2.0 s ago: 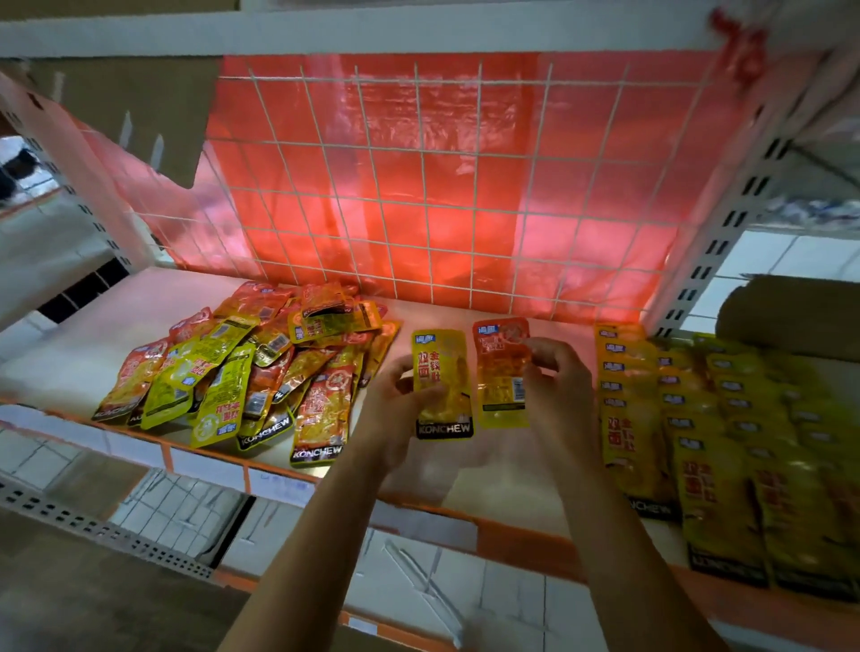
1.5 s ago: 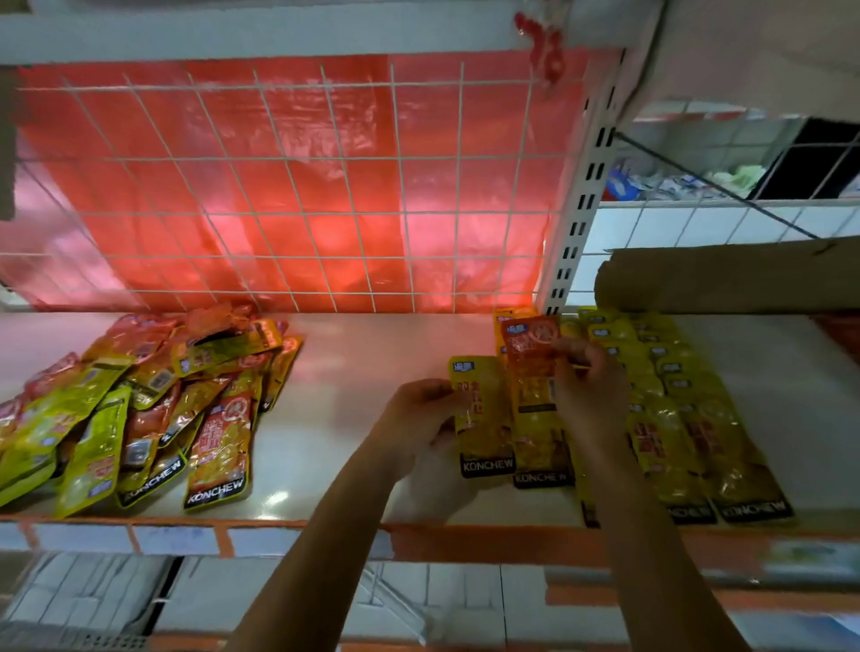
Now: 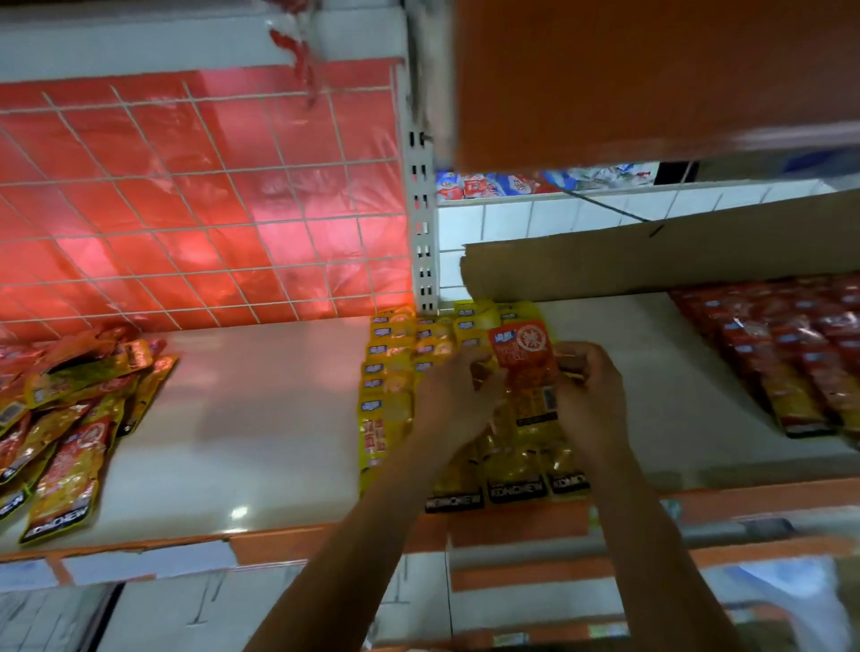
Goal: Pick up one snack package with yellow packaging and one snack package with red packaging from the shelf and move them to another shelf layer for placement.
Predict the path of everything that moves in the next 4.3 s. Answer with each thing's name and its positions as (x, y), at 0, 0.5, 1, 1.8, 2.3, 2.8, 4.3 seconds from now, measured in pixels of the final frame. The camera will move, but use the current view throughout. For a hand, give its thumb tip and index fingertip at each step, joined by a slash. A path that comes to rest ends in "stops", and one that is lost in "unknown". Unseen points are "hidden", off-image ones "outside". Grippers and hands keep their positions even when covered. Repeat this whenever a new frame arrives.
red snack packet: (527, 376) (683, 382) (792, 361) (787, 407) (800, 412) (796, 400) hidden
left hand: (501, 364)/(491, 350) (680, 374)/(660, 351) (762, 344)/(779, 345) (765, 388)/(768, 389) (783, 395)/(767, 390) (771, 383)/(749, 384) (128, 422)/(120, 406)
right hand: (551, 369)/(554, 345) (710, 369)/(698, 344) (780, 351)/(768, 369) (843, 379)/(831, 358) (837, 384)/(826, 361) (812, 375)/(803, 352) (151, 429)/(170, 407)

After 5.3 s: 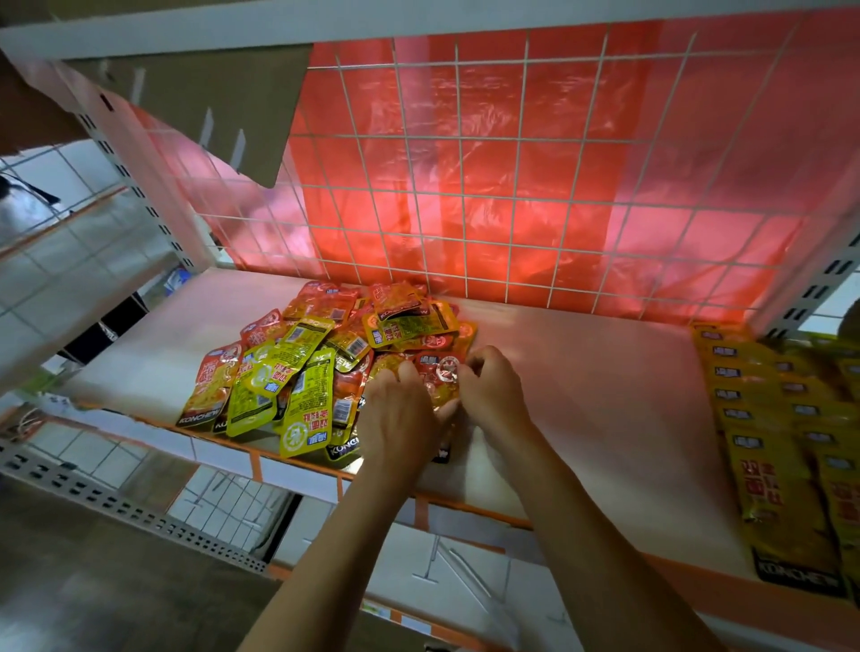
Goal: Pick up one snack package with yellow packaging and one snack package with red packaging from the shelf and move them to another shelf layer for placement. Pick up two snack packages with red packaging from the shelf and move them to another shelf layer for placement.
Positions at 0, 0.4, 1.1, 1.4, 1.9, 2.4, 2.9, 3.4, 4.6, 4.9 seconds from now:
red snack packet: (439, 397) (514, 398) (554, 414) (585, 413) (715, 411) (814, 421) outside outside outside outside
yellow snack packet: hidden (435, 368) (469, 375) (512, 361) (649, 354) (678, 356) stops
left hand: (459, 393)/(414, 385) (457, 384)/(435, 395) (468, 384)/(451, 377) (518, 375)/(504, 360) (650, 369)/(650, 361) (684, 364)/(679, 352) outside outside outside outside
right hand: (462, 363)/(460, 364) (534, 348)/(537, 350) (568, 362)/(576, 359) (604, 360)/(598, 362) (732, 351)/(735, 351) (851, 363)/(848, 360) outside outside outside outside

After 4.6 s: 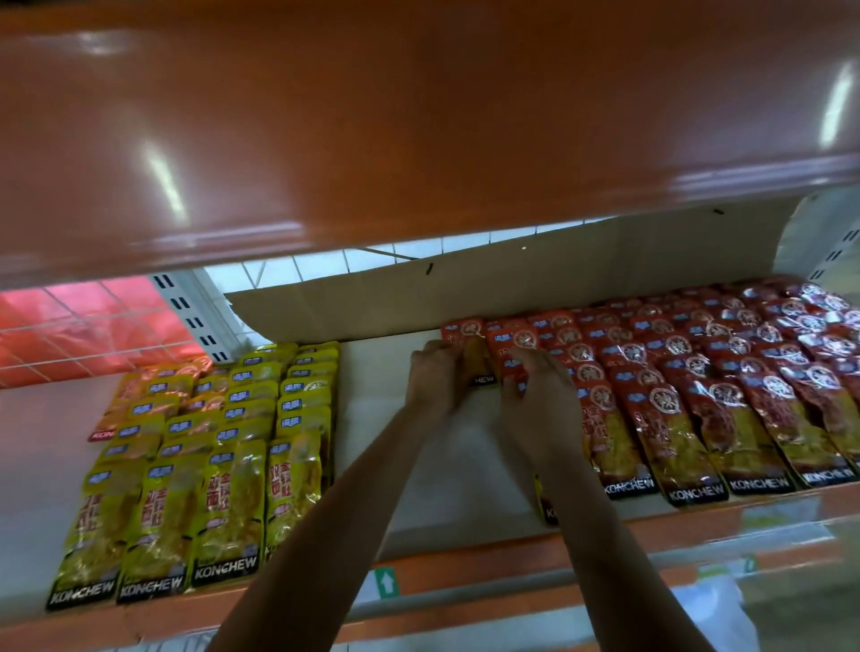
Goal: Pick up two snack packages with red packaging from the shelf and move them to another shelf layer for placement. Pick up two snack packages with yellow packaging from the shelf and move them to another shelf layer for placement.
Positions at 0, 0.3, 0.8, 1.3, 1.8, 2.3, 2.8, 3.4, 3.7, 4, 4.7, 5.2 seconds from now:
red snack packet: hidden hidden hidden hidden hidden outside outside outside (2, 403) (116, 390) (388, 365) (466, 362)
red snack packet: hidden hidden hidden hidden hidden outside outside outside (55, 408) (176, 393) (443, 370) (524, 371)
left hand: (467, 365)/(457, 369) (466, 367)/(462, 355) (341, 385)/(321, 345) (61, 435)/(46, 404) outside outside outside outside (5, 399)/outside (121, 387)/(105, 402) (386, 353)/(379, 341) (461, 357)/(448, 329)
right hand: (515, 375)/(513, 343) (498, 374)/(496, 343) (357, 391)/(361, 358) (80, 454)/(86, 417) outside outside outside outside (64, 415)/(46, 419) (181, 397)/(173, 411) (451, 372)/(444, 381) (538, 368)/(557, 339)

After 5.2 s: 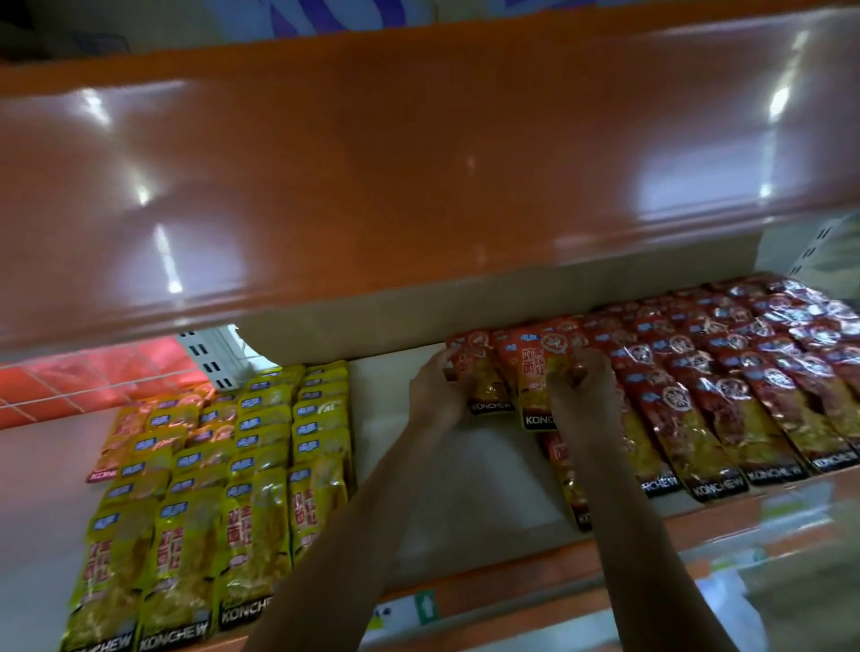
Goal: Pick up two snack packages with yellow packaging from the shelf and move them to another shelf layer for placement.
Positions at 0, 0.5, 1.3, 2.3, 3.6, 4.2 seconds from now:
red snack packet: (480, 374) (481, 373) (471, 342) (471, 342) hidden hidden
red snack packet: (540, 379) (532, 381) (490, 388) (492, 395) hidden hidden
left hand: (474, 369)/(459, 342) (483, 369)/(465, 350) (473, 375)/(457, 351) (478, 373)/(449, 356) outside outside
right hand: (555, 375)/(570, 345) (549, 378)/(560, 347) (527, 372)/(528, 352) (522, 383)/(517, 366) outside outside

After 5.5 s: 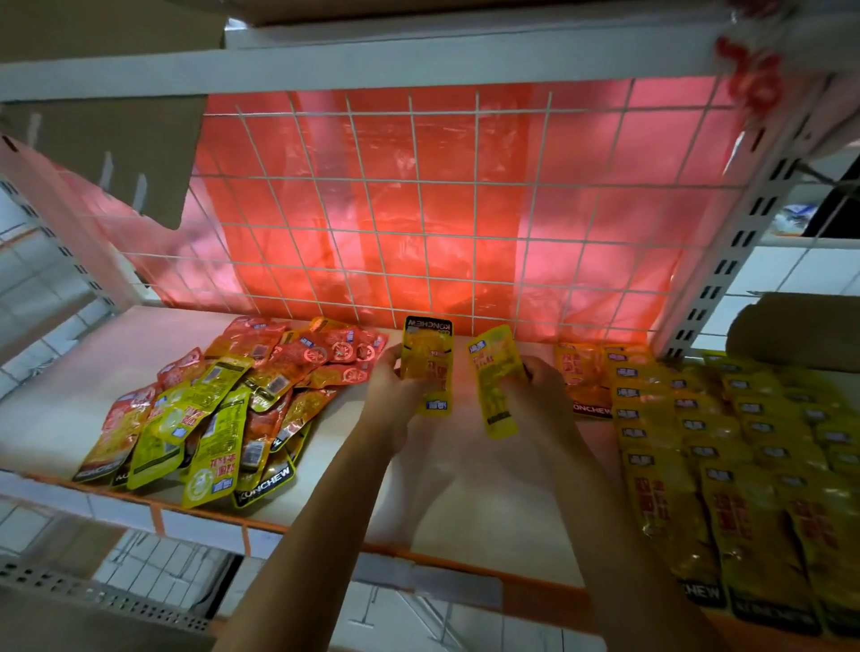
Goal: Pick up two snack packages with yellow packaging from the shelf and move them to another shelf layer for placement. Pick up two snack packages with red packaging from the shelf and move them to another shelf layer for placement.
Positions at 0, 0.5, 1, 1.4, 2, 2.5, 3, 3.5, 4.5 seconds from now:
yellow snack packet: (427, 364) (517, 369) (572, 393) (576, 392) (594, 393) (583, 353) stops
yellow snack packet: (499, 380) (621, 370) (683, 377) (688, 380) (657, 369) (593, 367) (589, 404) (589, 414) (587, 412)
left hand: (435, 385)/(425, 353) (513, 350)/(511, 349) (565, 364)/(563, 357) (577, 359)/(565, 356) (606, 339)/(604, 348) (568, 354)/(592, 352) (575, 374)/(564, 381) (582, 384)/(551, 375) (422, 372)/(395, 349)
right hand: (502, 377)/(494, 372) (614, 374)/(616, 351) (684, 381)/(673, 376) (685, 385)/(675, 379) (652, 365)/(647, 338) (614, 368)/(615, 343) (629, 378)/(629, 357) (625, 383)/(624, 364) (443, 388)/(442, 358)

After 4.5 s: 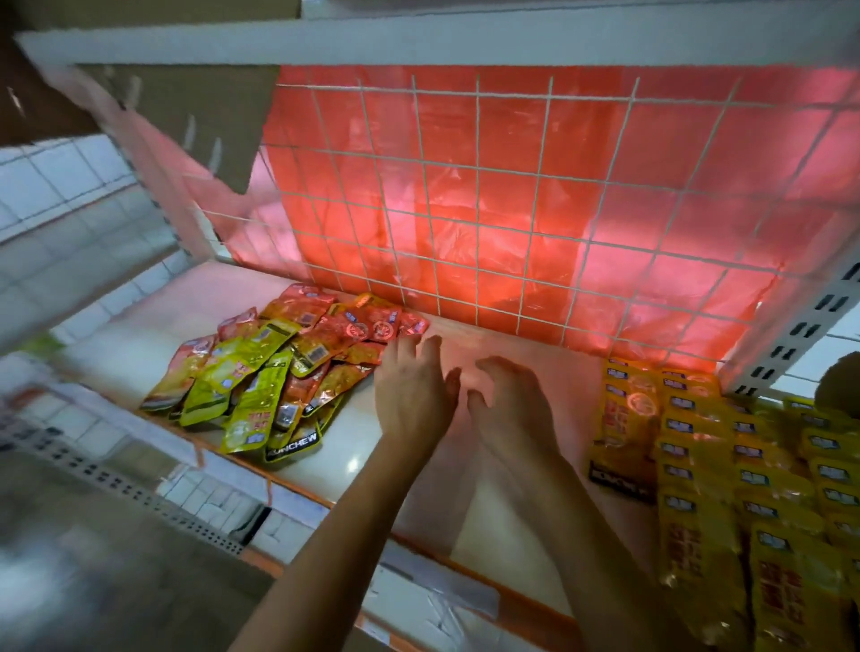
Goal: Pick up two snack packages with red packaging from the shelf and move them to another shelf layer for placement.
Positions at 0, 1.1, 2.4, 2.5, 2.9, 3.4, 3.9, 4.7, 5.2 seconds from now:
red snack packet: hidden (359, 320) outside outside outside outside outside outside outside
red snack packet: hidden (409, 350) outside outside outside outside outside outside outside
left hand: (454, 365)/(431, 338) (344, 339)/(347, 333) outside outside outside outside outside outside outside
right hand: (472, 385)/(477, 354) (427, 360)/(422, 357) outside outside outside outside outside outside outside

